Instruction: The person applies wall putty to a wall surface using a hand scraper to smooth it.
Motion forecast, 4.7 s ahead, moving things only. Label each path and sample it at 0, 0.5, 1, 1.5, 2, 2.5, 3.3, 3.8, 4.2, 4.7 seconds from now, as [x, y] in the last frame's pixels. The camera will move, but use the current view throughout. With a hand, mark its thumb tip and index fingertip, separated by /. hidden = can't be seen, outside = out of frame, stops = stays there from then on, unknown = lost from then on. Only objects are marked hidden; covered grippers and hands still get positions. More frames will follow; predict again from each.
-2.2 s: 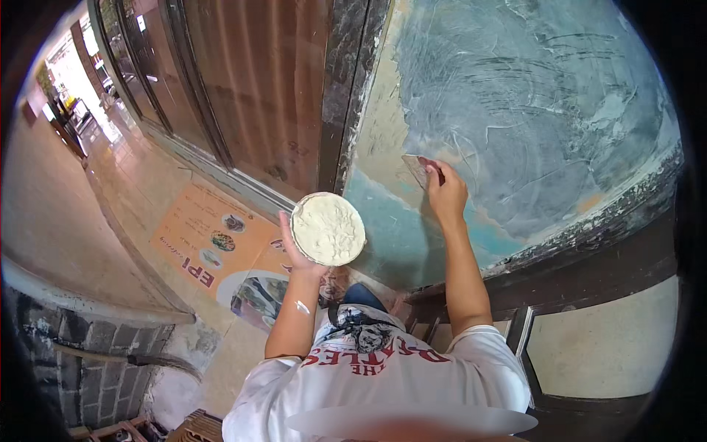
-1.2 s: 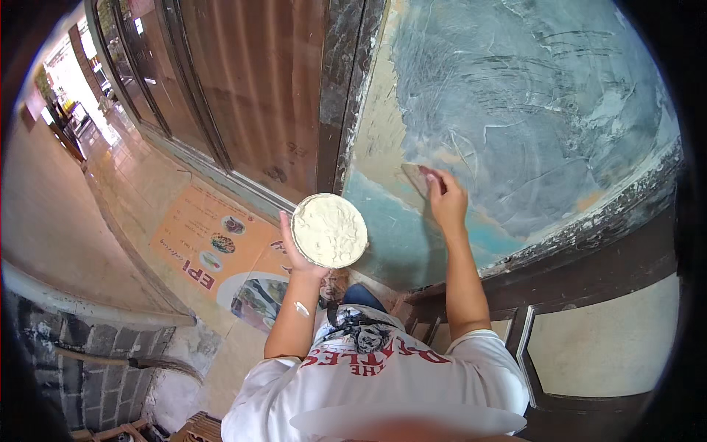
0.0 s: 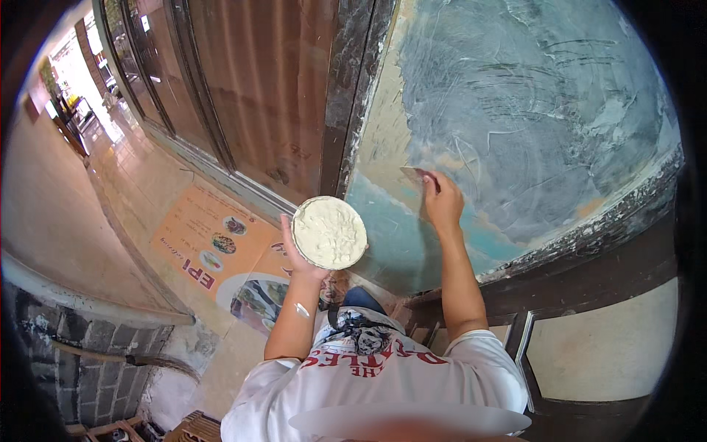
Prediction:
red hand scraper: [420, 178] [421, 175] [426, 169] [401, 217] [403, 189] [396, 185] [394, 202] [388, 209] stops
left hand: [280, 217]/[322, 200] [279, 218]/[322, 202] [277, 219]/[321, 202] [278, 212]/[324, 192] [267, 215]/[316, 192] [257, 213]/[304, 185] [261, 214]/[308, 188] unknown
right hand: [428, 177]/[431, 172] [431, 176]/[435, 172] [436, 170]/[438, 166] [409, 195]/[404, 191] [419, 185]/[415, 183] [420, 216]/[407, 204] [415, 241]/[404, 231] [410, 243]/[399, 235] [409, 247]/[395, 242] [408, 241]/[394, 236]

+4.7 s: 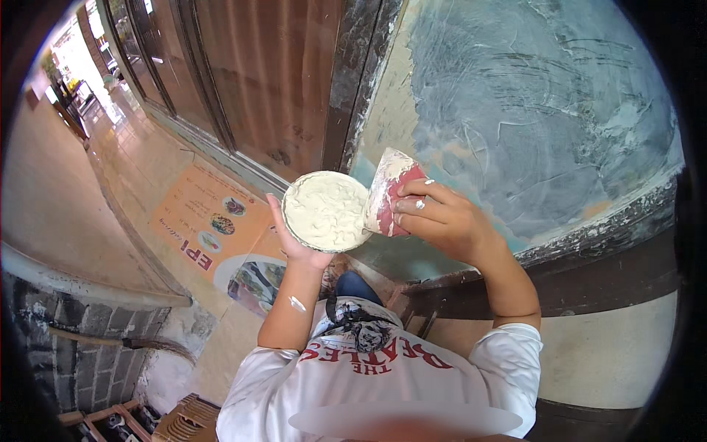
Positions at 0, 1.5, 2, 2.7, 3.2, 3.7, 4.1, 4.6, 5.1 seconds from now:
red hand scraper: [393, 194] [435, 157] [434, 154] [431, 163] [431, 158] [434, 154] stops
left hand: [267, 197]/[317, 175] [262, 202]/[308, 176] [262, 204]/[305, 178] stops
right hand: [413, 230]/[399, 223] [449, 154]/[451, 148] [447, 154]/[449, 149] [443, 158]/[445, 153] [444, 157]/[445, 152] [447, 154]/[449, 150] stops

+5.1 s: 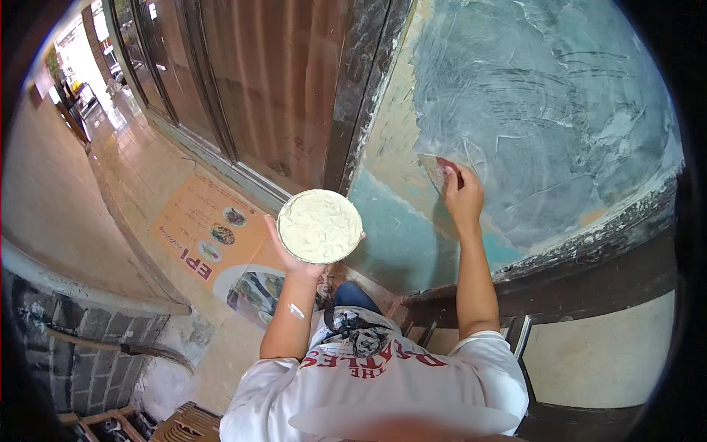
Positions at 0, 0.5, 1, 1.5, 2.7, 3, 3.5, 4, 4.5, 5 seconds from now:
round tub of white putty: [319, 227] [319, 227] [319, 227] [322, 222] [333, 210] [334, 212] [340, 215] [351, 224] stops
red hand scraper: [437, 170] [433, 176] [431, 179] [436, 171] [401, 214] [394, 217] [413, 202] [416, 193] stops
left hand: [263, 218]/[304, 193] [265, 218]/[306, 194] [266, 218]/[306, 195] [265, 212]/[309, 186] [274, 191]/[322, 172] [280, 190]/[331, 174] [281, 195]/[332, 177] [287, 199]/[349, 181] [290, 200]/[352, 184] [287, 203]/[343, 183]
right hand: [450, 169]/[452, 165] [446, 174]/[448, 171] [444, 175]/[446, 171] [459, 167]/[458, 162] [419, 250]/[411, 242] [413, 252]/[407, 244] [434, 229]/[423, 221] [438, 215]/[427, 205] [435, 211]/[427, 200] [439, 205]/[434, 197]

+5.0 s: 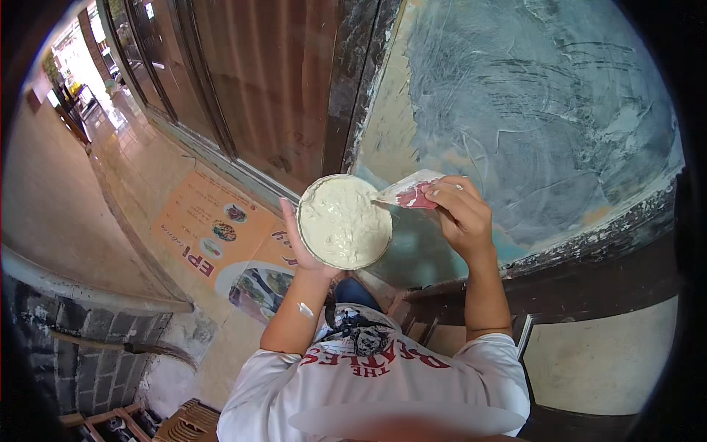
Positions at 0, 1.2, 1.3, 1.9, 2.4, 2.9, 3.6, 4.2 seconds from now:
round tub of white putty: [345, 222] [341, 196] [340, 195] [335, 198] [333, 202] stops
red hand scraper: [409, 191] [433, 161] [434, 158] [438, 155] [430, 161] [427, 165] [434, 154] [428, 168]
left hand: [280, 202]/[336, 181] [291, 185]/[331, 167] [289, 184]/[329, 167] [285, 187]/[325, 169] [283, 193]/[321, 173] [280, 195]/[317, 175] stops
right hand: [436, 203]/[430, 195] [447, 160]/[451, 156] [447, 159]/[450, 155] [451, 154]/[455, 151] [444, 158]/[448, 154] [440, 161]/[443, 157] [447, 154]/[449, 149] [444, 165]/[445, 161]

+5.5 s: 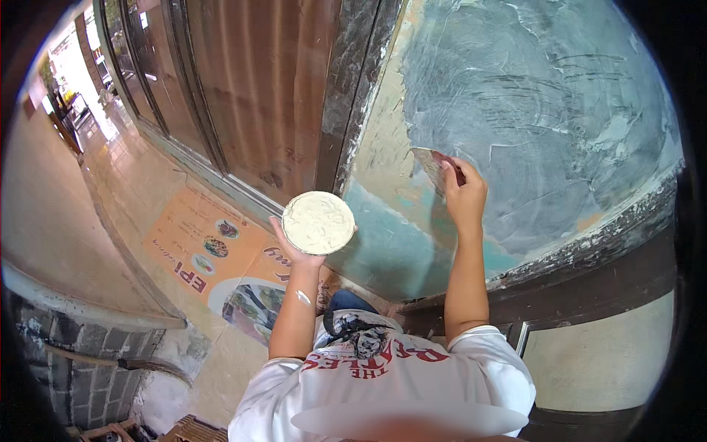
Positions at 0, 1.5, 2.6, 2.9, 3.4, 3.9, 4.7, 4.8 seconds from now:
red hand scraper: [435, 167] [429, 164] [427, 169] [429, 170] [430, 172] [433, 178] [423, 188] [414, 197]
right hand: [446, 166]/[448, 163] [439, 166]/[441, 162] [439, 169]/[442, 165] [441, 169]/[444, 166] [444, 172]/[447, 169] [444, 178]/[447, 173] [439, 188]/[441, 184] [430, 192]/[432, 187]

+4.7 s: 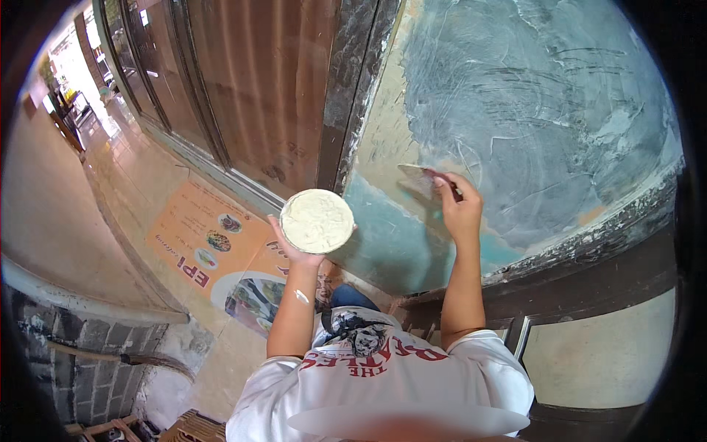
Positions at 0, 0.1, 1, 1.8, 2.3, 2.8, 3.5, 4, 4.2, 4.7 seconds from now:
round tub of white putty: [317, 221] [324, 222] [335, 223] [340, 231] [359, 237] [348, 261] [331, 251] stops
red hand scraper: [424, 180] [416, 189] [406, 210] [400, 228] [417, 235] [437, 191] [428, 183] [427, 187] [430, 182] [434, 172]
left hand: [268, 217]/[303, 194] [272, 217]/[306, 194] [283, 215]/[323, 194] [285, 220]/[329, 199] [303, 228]/[345, 205] [294, 258]/[331, 232] [278, 249]/[314, 223] [279, 249]/[314, 223] [279, 251]/[315, 224] [278, 256]/[312, 229]
right hand: [440, 179]/[443, 175] [432, 183]/[433, 179] [425, 220]/[418, 215] [415, 256]/[406, 252] [440, 247]/[436, 243] [451, 189]/[451, 184] [437, 180]/[439, 175] [438, 182]/[438, 177] [440, 180]/[440, 175] [444, 172]/[443, 166]

